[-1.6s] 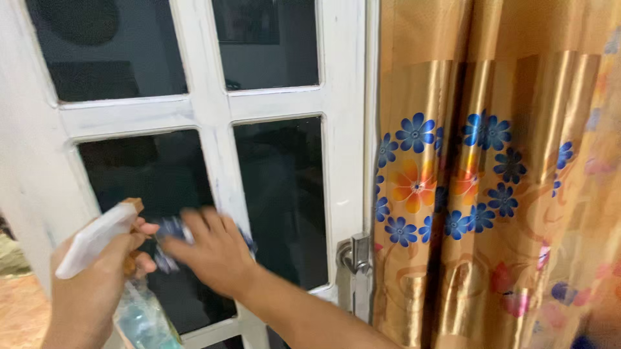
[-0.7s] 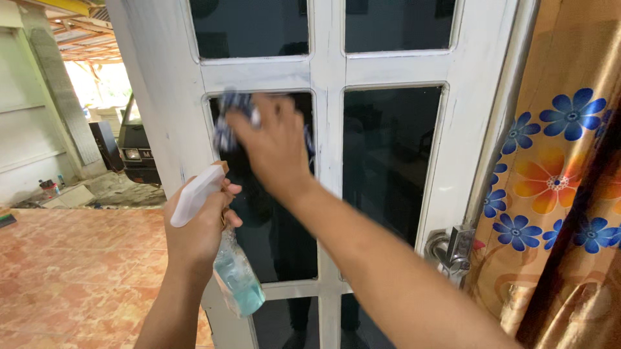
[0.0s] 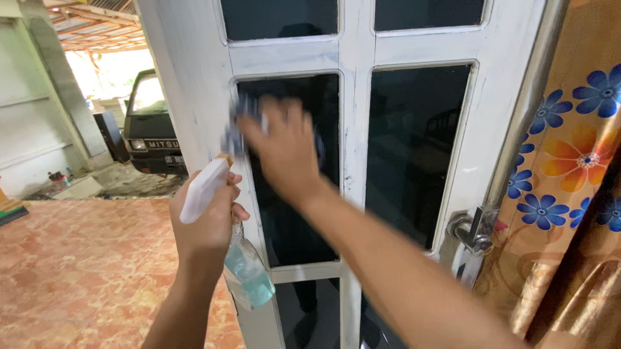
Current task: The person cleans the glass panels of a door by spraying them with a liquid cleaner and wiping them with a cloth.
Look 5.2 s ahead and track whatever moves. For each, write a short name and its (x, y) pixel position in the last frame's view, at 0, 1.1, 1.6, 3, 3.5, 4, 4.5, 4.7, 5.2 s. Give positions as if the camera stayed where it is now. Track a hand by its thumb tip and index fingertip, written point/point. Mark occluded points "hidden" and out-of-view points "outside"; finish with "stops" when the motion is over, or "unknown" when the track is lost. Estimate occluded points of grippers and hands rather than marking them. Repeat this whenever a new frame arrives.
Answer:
clear spray bottle with white trigger head: (236, 242) (252, 261) (245, 256) outside outside outside outside outside outside
blue patterned cloth: (260, 126) (306, 247) (310, 104) (411, 275) (412, 293) outside (378, 328) (375, 338) outside
left hand: (230, 187)/(232, 164) (254, 207)/(260, 187) (248, 204)/(255, 180) (367, 340)/(372, 314) outside outside outside outside outside
right hand: (262, 141)/(245, 123) (305, 257)/(292, 251) (307, 118)/(302, 86) (406, 285)/(407, 266) (408, 302)/(413, 282) outside/(453, 336) (380, 336)/(382, 316) (374, 346)/(374, 328) outside

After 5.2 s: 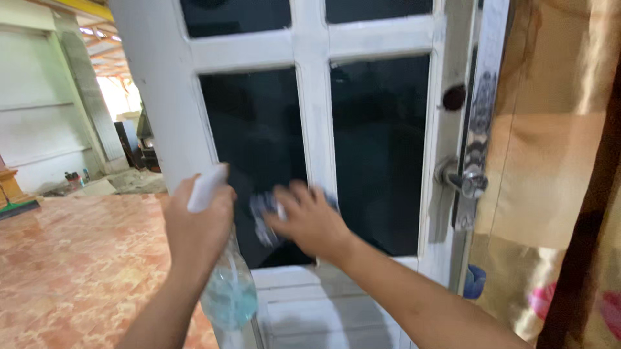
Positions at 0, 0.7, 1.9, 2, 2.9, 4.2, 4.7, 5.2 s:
clear spray bottle with white trigger head: (224, 260) (206, 231) (205, 229) (210, 230) (206, 184) (176, 192) (212, 189) (205, 192)
blue patterned cloth: (279, 211) (267, 243) (259, 203) (252, 132) (293, 74) (275, 175) (273, 91) (258, 115)
left hand: (227, 189)/(221, 172) (199, 161)/(204, 162) (203, 161)/(209, 160) (205, 161)/(211, 157) (204, 105)/(200, 106) (187, 105)/(195, 108) (217, 119)/(212, 120) (218, 127)/(214, 112)
right hand: (289, 228)/(266, 218) (273, 242)/(253, 243) (262, 208)/(243, 196) (254, 143)/(240, 125) (292, 86)/(281, 62) (279, 191)/(261, 179) (274, 111)/(257, 95) (264, 128)/(250, 120)

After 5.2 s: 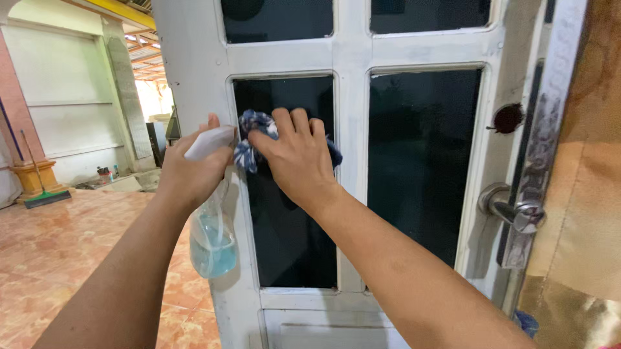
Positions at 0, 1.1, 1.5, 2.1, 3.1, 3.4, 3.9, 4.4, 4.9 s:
clear spray bottle with white trigger head: (212, 215) (219, 225) (221, 224) (219, 225) (213, 241) (227, 236) (282, 245) (326, 227) (323, 237)
blue patterned cloth: (269, 139) (301, 195) (300, 121) (280, 148) (286, 115) (309, 153) (373, 126) (373, 289) (393, 98)
left hand: (227, 150)/(225, 134) (233, 160)/(228, 144) (234, 157)/(232, 147) (232, 153)/(226, 149) (223, 159)/(223, 172) (236, 165)/(222, 152) (295, 177)/(290, 153) (347, 159)/(341, 145) (352, 162)/(333, 142)
right hand: (274, 152)/(260, 143) (307, 210)/(295, 188) (307, 136)/(296, 105) (289, 155)/(272, 140) (288, 118)/(266, 96) (318, 164)/(303, 146) (380, 146)/(365, 120) (365, 298)/(355, 289) (390, 96)/(385, 80)

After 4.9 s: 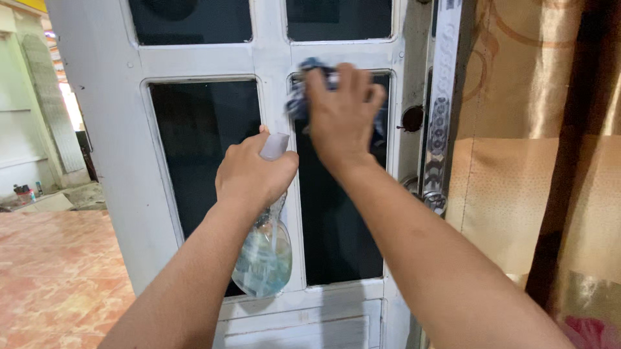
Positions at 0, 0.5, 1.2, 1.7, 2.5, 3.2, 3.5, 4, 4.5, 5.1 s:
clear spray bottle with white trigger head: (264, 228) (261, 227) (264, 235) (265, 240) (262, 240) (256, 243) (262, 239) (262, 244) (269, 248) (266, 274)
blue patterned cloth: (322, 93) (326, 100) (346, 263) (321, 195) (316, 222) (338, 108) (349, 123) (319, 180) (320, 255) (365, 255)
left hand: (287, 154)/(270, 137) (281, 161)/(270, 149) (289, 168)/(269, 141) (285, 174)/(261, 134) (283, 177)/(260, 134) (279, 180)/(266, 142) (282, 179)/(274, 145) (283, 182)/(269, 148) (284, 186)/(278, 162) (281, 206)/(264, 180)
right hand: (319, 92)/(313, 76) (321, 105)/(316, 89) (335, 272)/(334, 264) (310, 215)/(316, 197) (308, 237)/(309, 225) (339, 97)/(335, 81) (338, 144)/(342, 119) (314, 190)/(309, 177) (302, 274)/(303, 264) (349, 259)/(347, 245)

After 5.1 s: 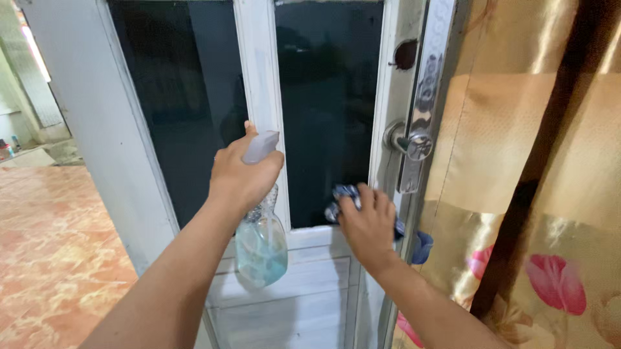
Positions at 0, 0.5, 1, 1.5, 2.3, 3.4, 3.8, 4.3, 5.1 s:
clear spray bottle with white trigger head: (260, 221) (254, 204) (261, 207) (257, 205) (248, 100) outside outside outside hidden
blue patterned cloth: (357, 206) (291, 78) (306, 156) (350, 35) (336, 67) outside outside outside outside
white door with tinted glass panes: (264, 107) (264, 107) (264, 107) (264, 107) (264, 107) outside outside outside outside
left hand: (274, 154)/(257, 128) (263, 134)/(260, 127) (270, 131)/(267, 127) (264, 130)/(271, 127) (256, 38)/(267, 23) outside outside outside unknown
right hand: (342, 210)/(340, 196) (286, 90)/(279, 60) (298, 164)/(291, 148) (353, 52)/(347, 26) (340, 48)/(333, 33) outside outside outside outside

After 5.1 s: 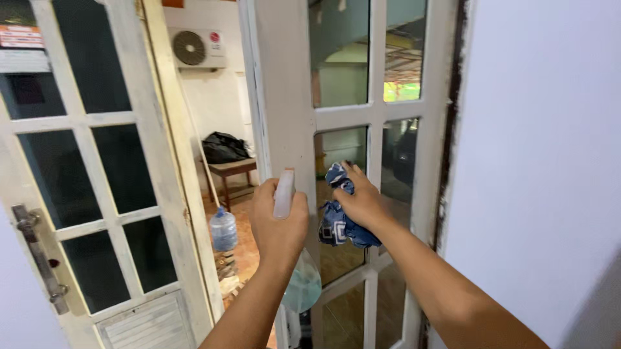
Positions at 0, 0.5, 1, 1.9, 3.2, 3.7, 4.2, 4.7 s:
clear spray bottle with white trigger head: (297, 256) (305, 211) (313, 163) (326, 154) (334, 85) (291, 109) (294, 96) (297, 101)
blue patterned cloth: (342, 211) (332, 184) (356, 161) (354, 167) (433, 77) (391, 58) (335, 35) (337, 25)
white door with tinted glass panes: (374, 174) (361, 157) (354, 140) (350, 128) (351, 86) stops
left hand: (297, 196)/(287, 188) (304, 158)/(297, 154) (319, 121)/(319, 115) (331, 110)/(333, 109) (351, 25)/(345, 31) (297, 51)/(298, 59) (299, 50)/(298, 51) (309, 55)/(301, 51)
right hand: (338, 192)/(344, 162) (327, 171)/(331, 139) (348, 155)/(354, 121) (353, 162)/(352, 130) (436, 51)/(433, 57) (389, 35)/(408, 29) (335, 26)/(336, 15) (334, 41)/(332, 20)

